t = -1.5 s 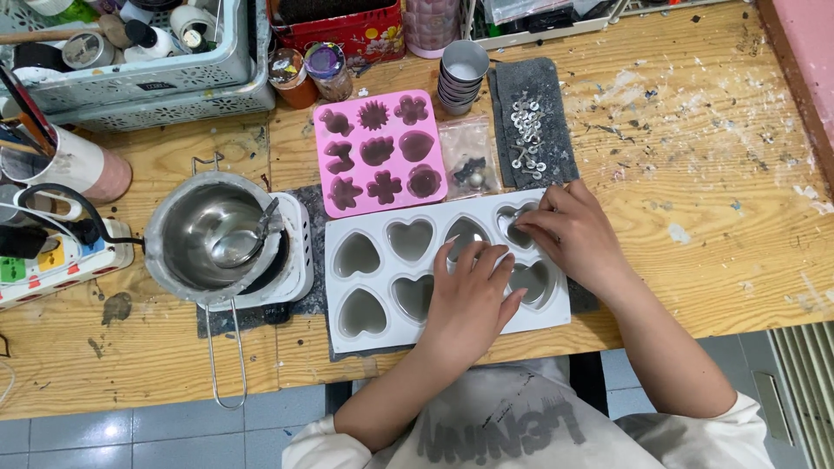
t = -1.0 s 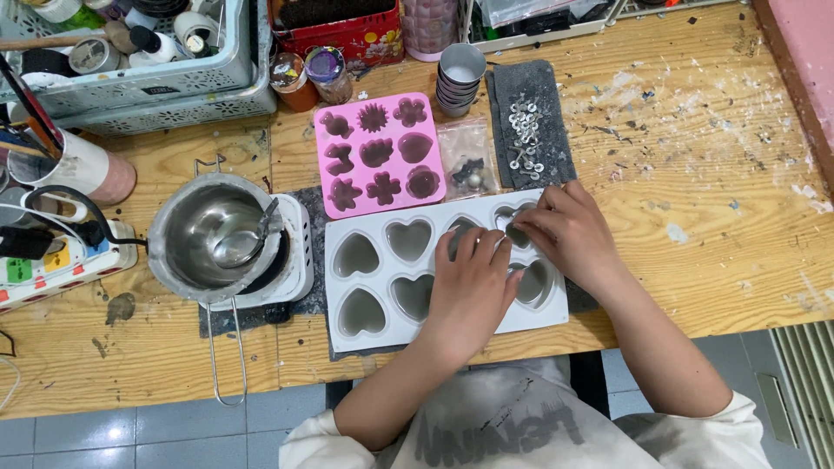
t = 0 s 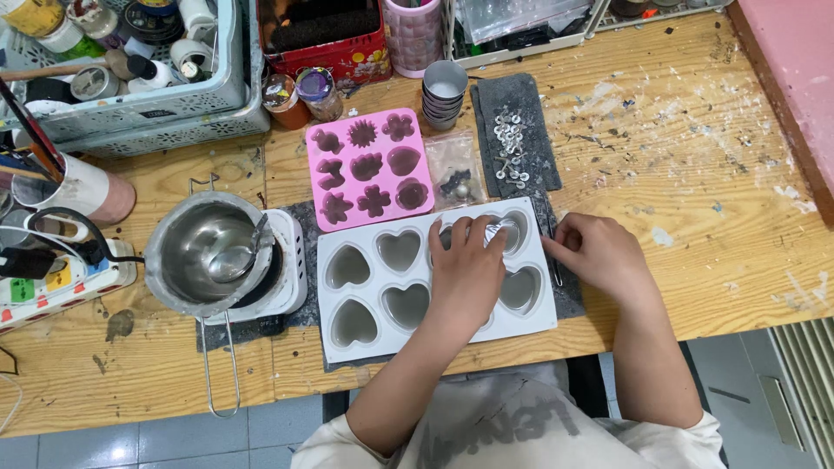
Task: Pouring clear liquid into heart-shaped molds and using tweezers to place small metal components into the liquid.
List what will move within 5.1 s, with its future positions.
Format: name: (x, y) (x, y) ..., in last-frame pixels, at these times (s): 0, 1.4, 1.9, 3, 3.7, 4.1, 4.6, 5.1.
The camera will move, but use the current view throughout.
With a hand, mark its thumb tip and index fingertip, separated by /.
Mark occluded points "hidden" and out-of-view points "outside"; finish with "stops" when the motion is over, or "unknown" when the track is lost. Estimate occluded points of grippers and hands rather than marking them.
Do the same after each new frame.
metal tweezers: (554, 258) (592, 223) (617, 220) (555, 223) (555, 224) (555, 224) (571, 215) (603, 164)
right hand: (545, 244)/(562, 246) (591, 231)/(587, 222) (607, 213)/(600, 195) (545, 228)/(540, 225) (544, 228)/(538, 225) (544, 230)/(539, 224) (558, 225)/(556, 220) (587, 160)/(604, 161)

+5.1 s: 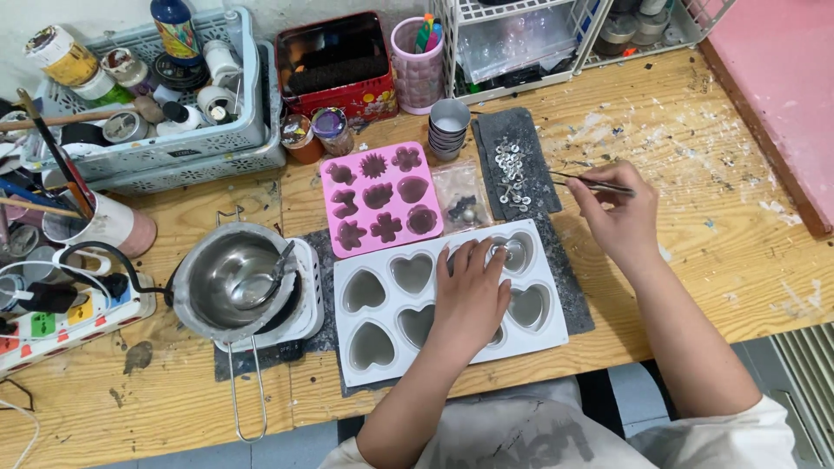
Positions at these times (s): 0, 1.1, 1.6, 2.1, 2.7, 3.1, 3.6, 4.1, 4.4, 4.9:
metal tweezers: (592, 184) (597, 204) (604, 297) (621, 312) (621, 314) (621, 316) (618, 322) (593, 330) (577, 332) (569, 334)
small metal wick tab: hidden (528, 200) (528, 270) (540, 279) (543, 281) (542, 281) (537, 283) (530, 302) (522, 305) (518, 306)
left hand: (506, 285)/(499, 251) (519, 270)/(496, 220) (533, 282)/(533, 261) (537, 286)/(538, 273) (538, 289)/(537, 277) (536, 289)/(535, 277) (539, 294)/(538, 280) (508, 286)/(517, 274) (511, 294)/(518, 284) (510, 311)/(524, 301)
right hand: (577, 180)/(592, 181) (580, 195)/(594, 199) (594, 287)/(617, 294) (614, 306)/(637, 309) (613, 308)/(631, 310) (612, 308)/(632, 313) (607, 309)/(629, 318) (582, 321)/(600, 331) (562, 325)/(581, 331) (555, 325)/(572, 334)

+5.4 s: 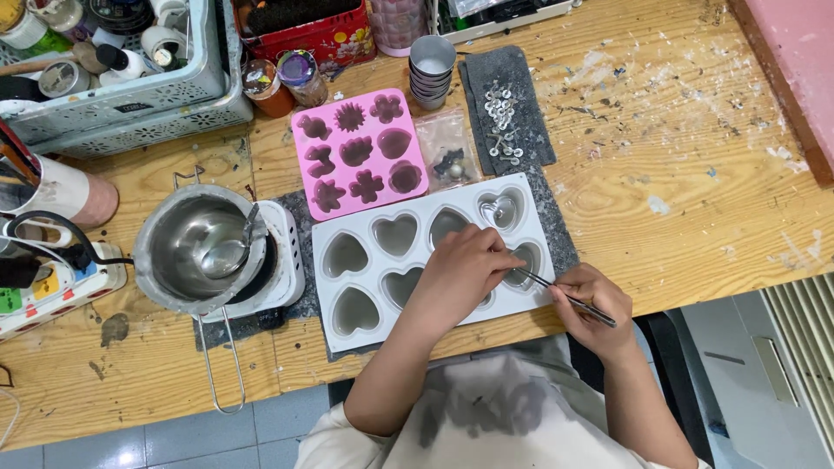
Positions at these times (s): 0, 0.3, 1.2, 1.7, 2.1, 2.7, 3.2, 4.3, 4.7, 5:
metal tweezers: (566, 296) (565, 296) (574, 296) (631, 274) (649, 173) (558, 124) (569, 119) (594, 302) (603, 319) (604, 317)
small metal wick tab: hidden hidden hidden hidden hidden hidden (527, 122) (509, 269) (497, 291) (499, 296)
left hand: (504, 278)/(519, 267) (506, 277)/(519, 268) (502, 279)/(516, 267) (501, 279)/(518, 265) (503, 277)/(515, 267) (512, 273)/(515, 251) (510, 275)/(513, 248) (494, 284)/(500, 264) (494, 298)/(505, 285) (495, 302)/(508, 292)
right hand: (551, 287)/(571, 297) (550, 288)/(570, 296) (558, 290)/(577, 296) (611, 263)/(639, 267) (640, 160)/(671, 173) (539, 120)/(555, 122) (550, 114)/(563, 118) (583, 294)/(609, 293) (590, 313)/(617, 308) (589, 311)/(614, 307)

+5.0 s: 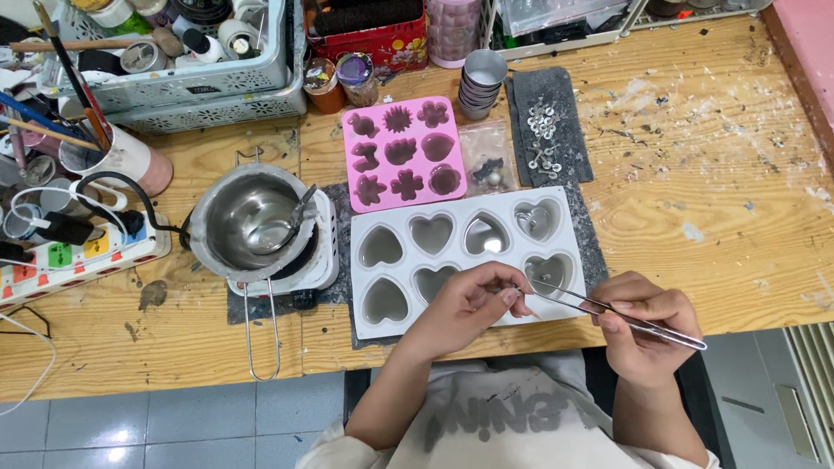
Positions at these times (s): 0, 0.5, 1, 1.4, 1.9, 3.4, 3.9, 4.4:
metal tweezers: (619, 317) (616, 312) (611, 316) (611, 318) (599, 324) (582, 314) (573, 312) (571, 309)
left hand: (513, 295)/(527, 288) (511, 296)/(525, 292) (508, 297)/(521, 295) (508, 301)/(521, 297) (509, 300)/(517, 285) (510, 289)/(510, 279) stops
right hand: (604, 310)/(629, 308) (602, 307)/(628, 305) (597, 310)/(623, 308) (597, 310)/(619, 310) (580, 314)/(606, 316) (560, 304)/(585, 309) (549, 310)/(564, 306) (546, 312)/(563, 299)

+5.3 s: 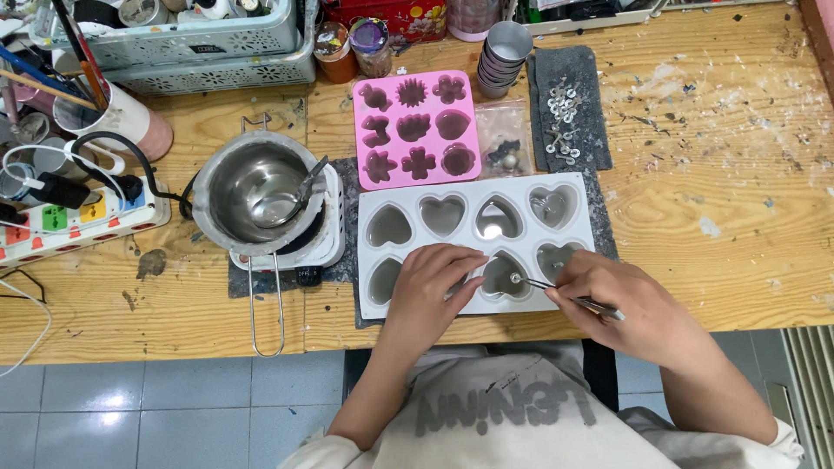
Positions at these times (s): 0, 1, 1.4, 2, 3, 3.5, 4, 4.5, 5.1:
metal tweezers: (573, 298) (530, 288) (530, 288) (531, 284) (542, 278) (674, 222) (767, 163) (658, 99) (617, 111)
small metal wick tab: (516, 278) (501, 274) hidden hidden hidden hidden (498, 278) stops
left hand: (480, 283)/(483, 260) (476, 298)/(492, 275) (475, 299)/(494, 276) (477, 298)/(496, 276) (476, 297)/(494, 272) (476, 298)/(499, 275) (474, 294)/(494, 276) (473, 293)/(492, 279) (466, 284)/(487, 263)
right hand: (551, 299)/(571, 288) (511, 294)/(528, 284) (509, 293)/(525, 284) (512, 287)/(526, 277) (522, 283)/(538, 272) (651, 214)/(678, 213) (745, 160)/(765, 161) (647, 101)/(654, 90) (607, 114)/(618, 106)

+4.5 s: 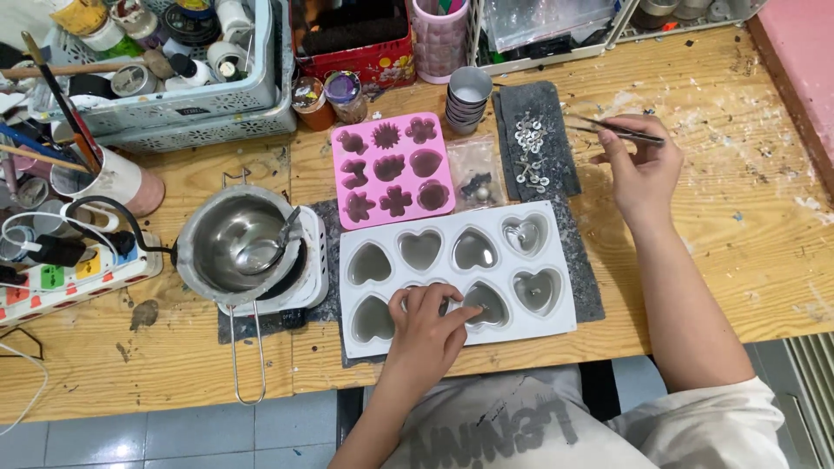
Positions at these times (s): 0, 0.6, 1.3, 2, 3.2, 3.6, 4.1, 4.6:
metal tweezers: (615, 130) (581, 141) (578, 210) (593, 236) (594, 238) (594, 239) (592, 243) (570, 244)
small metal wick tab: hidden (535, 141) (512, 231) (516, 252) (514, 256) (514, 256) (497, 263) (484, 251)
left hand: (459, 328)/(476, 313) (451, 320)/(469, 299) (509, 277)/(503, 233) (501, 274)/(508, 251) (503, 276)/(505, 253) (503, 277)/(506, 255) (498, 275)/(497, 252) (439, 271)/(439, 252)
right hand: (605, 132)/(610, 122) (572, 145)/(581, 137) (584, 211)/(593, 202) (593, 242)/(603, 234) (598, 241)/(608, 230) (597, 242)/(608, 230) (591, 246)/(608, 236) (563, 249)/(585, 242)

